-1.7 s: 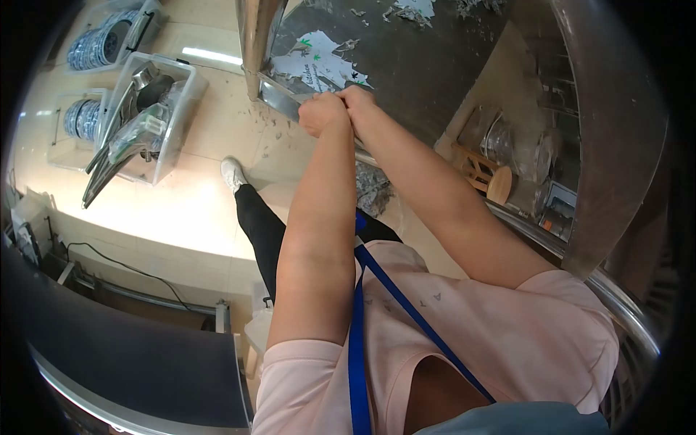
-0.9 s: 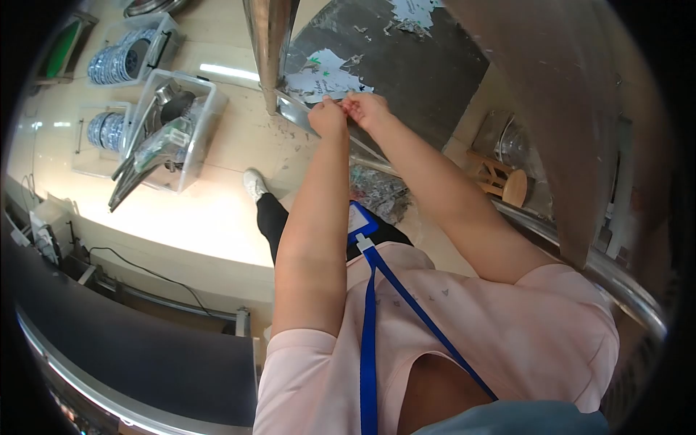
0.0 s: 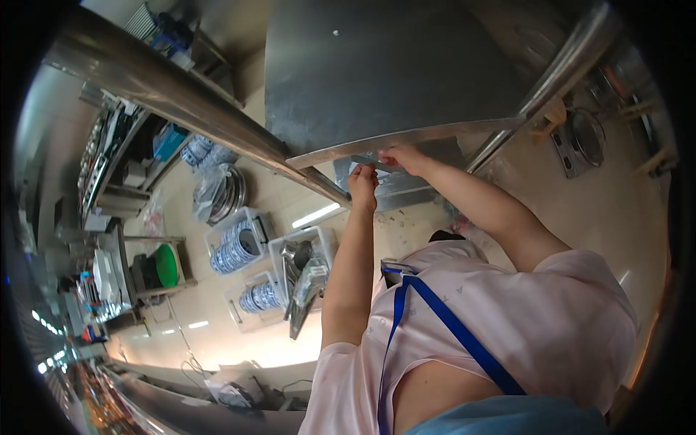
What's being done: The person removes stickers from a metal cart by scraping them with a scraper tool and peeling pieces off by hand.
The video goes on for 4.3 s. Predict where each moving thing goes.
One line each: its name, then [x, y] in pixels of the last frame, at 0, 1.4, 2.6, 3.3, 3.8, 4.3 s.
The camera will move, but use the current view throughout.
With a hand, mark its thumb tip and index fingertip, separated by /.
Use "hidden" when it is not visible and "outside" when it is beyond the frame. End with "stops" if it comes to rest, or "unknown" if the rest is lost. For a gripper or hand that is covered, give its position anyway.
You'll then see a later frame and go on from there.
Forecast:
flat metal scraper blade: [372, 164] [359, 192] [422, 222] [397, 199] [386, 187] [384, 187]
left hand: [370, 165]/[372, 168] [360, 194]/[361, 197] [419, 225]/[422, 225] [391, 226]/[385, 223] [385, 197]/[382, 190] [382, 197]/[379, 190]
right hand: [380, 149]/[379, 151] [408, 177]/[410, 170] [435, 227]/[438, 227] [411, 192]/[408, 197] [394, 175]/[396, 179] [394, 181]/[389, 180]

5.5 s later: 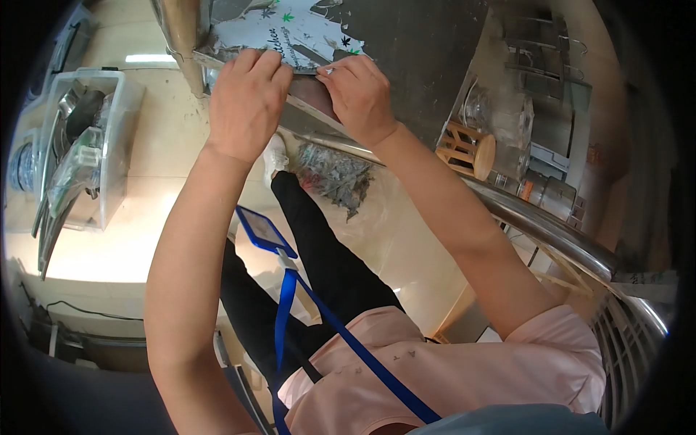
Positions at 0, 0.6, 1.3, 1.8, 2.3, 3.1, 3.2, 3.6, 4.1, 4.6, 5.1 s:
flat metal scraper blade: [298, 72] [302, 74] [300, 71] [299, 73] [310, 80] [325, 90] [324, 90] [311, 86] [302, 90] [293, 87] [284, 82]
left hand: [275, 90]/[289, 74] [284, 93]/[287, 85] [284, 89]/[285, 82] [277, 88]/[289, 74] [280, 93]/[281, 88] [290, 129]/[293, 127] [304, 127]/[319, 132] [299, 88]/[318, 94] [294, 92]/[311, 98] [282, 88]/[304, 92] [274, 82]/[298, 85]
right hand: [326, 84]/[328, 83] [328, 81]/[333, 78] [327, 79]/[330, 75] [324, 79]/[327, 74] [325, 80]/[326, 71] [344, 67]/[346, 68] [343, 68]/[345, 69] [335, 63]/[340, 63] [325, 65]/[331, 65] [316, 58]/[326, 59] [310, 51]/[318, 53]

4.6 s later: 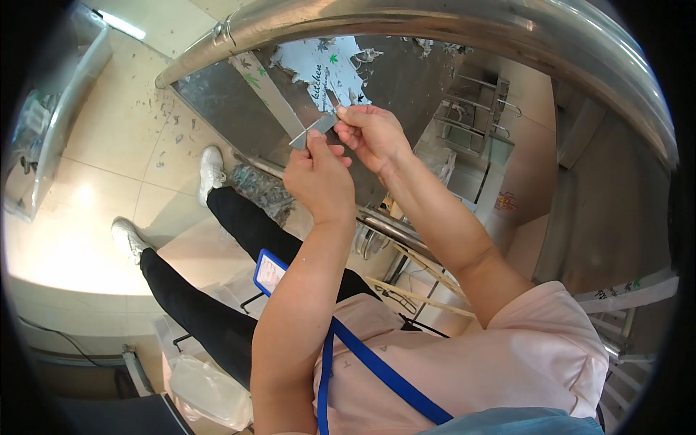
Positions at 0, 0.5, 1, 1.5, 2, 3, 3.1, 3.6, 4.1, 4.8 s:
flat metal scraper blade: [314, 130] [311, 124] [318, 161] [321, 161] [324, 155] [336, 150] stops
torn white sticker with leaf print: [325, 65] [325, 65] [325, 65] [324, 62] [325, 65] [327, 65] [326, 66] [326, 66] [326, 66] [345, 43]
left hand: [314, 132]/[330, 141] [311, 123]/[330, 134] [316, 161]/[326, 178] [318, 162]/[326, 175] [319, 157]/[327, 170] [334, 149]/[337, 161] stops
right hand: [340, 109]/[346, 112] [340, 101]/[345, 106] [339, 121]/[345, 105] [339, 111]/[342, 108] [342, 104]/[348, 91] [361, 83]/[363, 74] [395, 55]/[399, 45] [326, 95]/[326, 75] [386, 46]/[384, 40] [280, 83]/[292, 69]

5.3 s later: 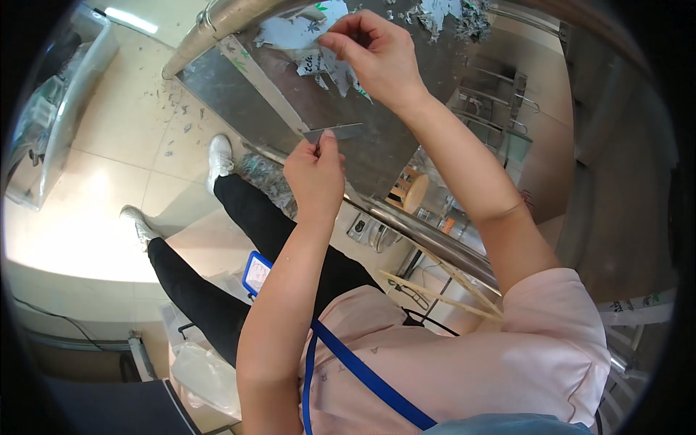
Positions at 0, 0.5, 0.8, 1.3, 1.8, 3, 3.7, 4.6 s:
torn white sticker with leaf print: [312, 39] [270, 31] [288, 26] [283, 26] [278, 26] [306, 33] [296, 33] [309, 29]
right hand: [326, 38]/[329, 32] [279, 47]/[283, 34] [288, 43]/[297, 37] [263, 46]/[268, 25] [284, 20]/[283, 6] [303, 33]/[311, 38] [287, 43]/[306, 40] [307, 41]/[316, 45]

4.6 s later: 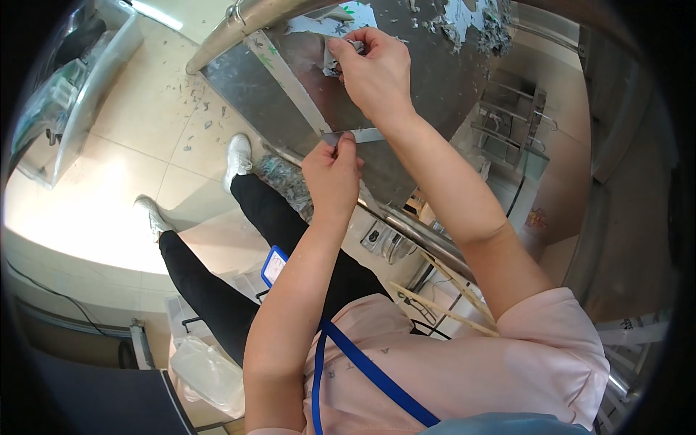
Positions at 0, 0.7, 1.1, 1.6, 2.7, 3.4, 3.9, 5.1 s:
torn white sticker with leaf print: [336, 32] [329, 41] [326, 41] [335, 37] [351, 43] [344, 45] [338, 38] [350, 48]
right hand: [334, 42]/[342, 47] [334, 44]/[353, 50] [326, 37]/[343, 37] [343, 47]/[354, 56] [363, 40]/[367, 22] [365, 41]/[363, 33] [360, 55]/[353, 46] [399, 40]/[412, 32]

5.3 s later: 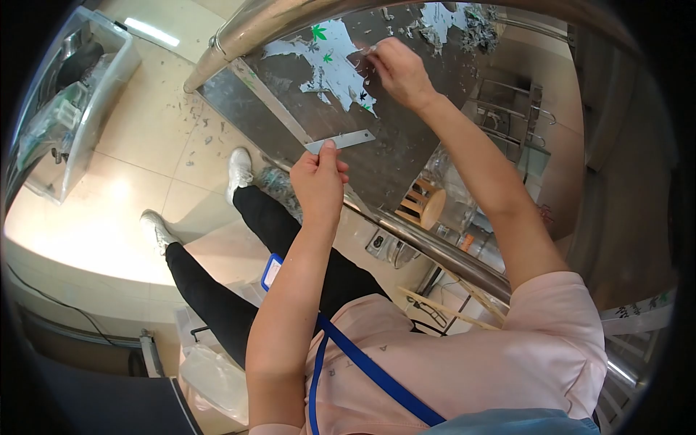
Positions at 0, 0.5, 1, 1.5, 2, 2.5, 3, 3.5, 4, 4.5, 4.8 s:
flat metal scraper blade: [339, 140] [340, 141] [338, 140] [335, 134] [330, 129] [326, 120] [325, 113] [327, 105] [331, 93] [328, 93] [345, 119]
left hand: [329, 142]/[340, 155] [330, 140]/[339, 153] [328, 140]/[339, 154] [336, 138]/[340, 154] [327, 122]/[330, 136] [330, 113]/[337, 126] [319, 111]/[329, 124] [317, 110]/[328, 120] [319, 93]/[330, 104] [293, 108]/[300, 123] [348, 111]/[345, 132]
right hand: [376, 56]/[373, 52] [352, 66]/[344, 47] [354, 47]/[347, 29] [398, 90]/[393, 107] [357, 126]/[355, 127] [353, 117]/[346, 120] [348, 112]/[346, 115] [347, 105]/[348, 107] [364, 90]/[358, 98] [348, 99]/[352, 89] [369, 118]/[372, 115]

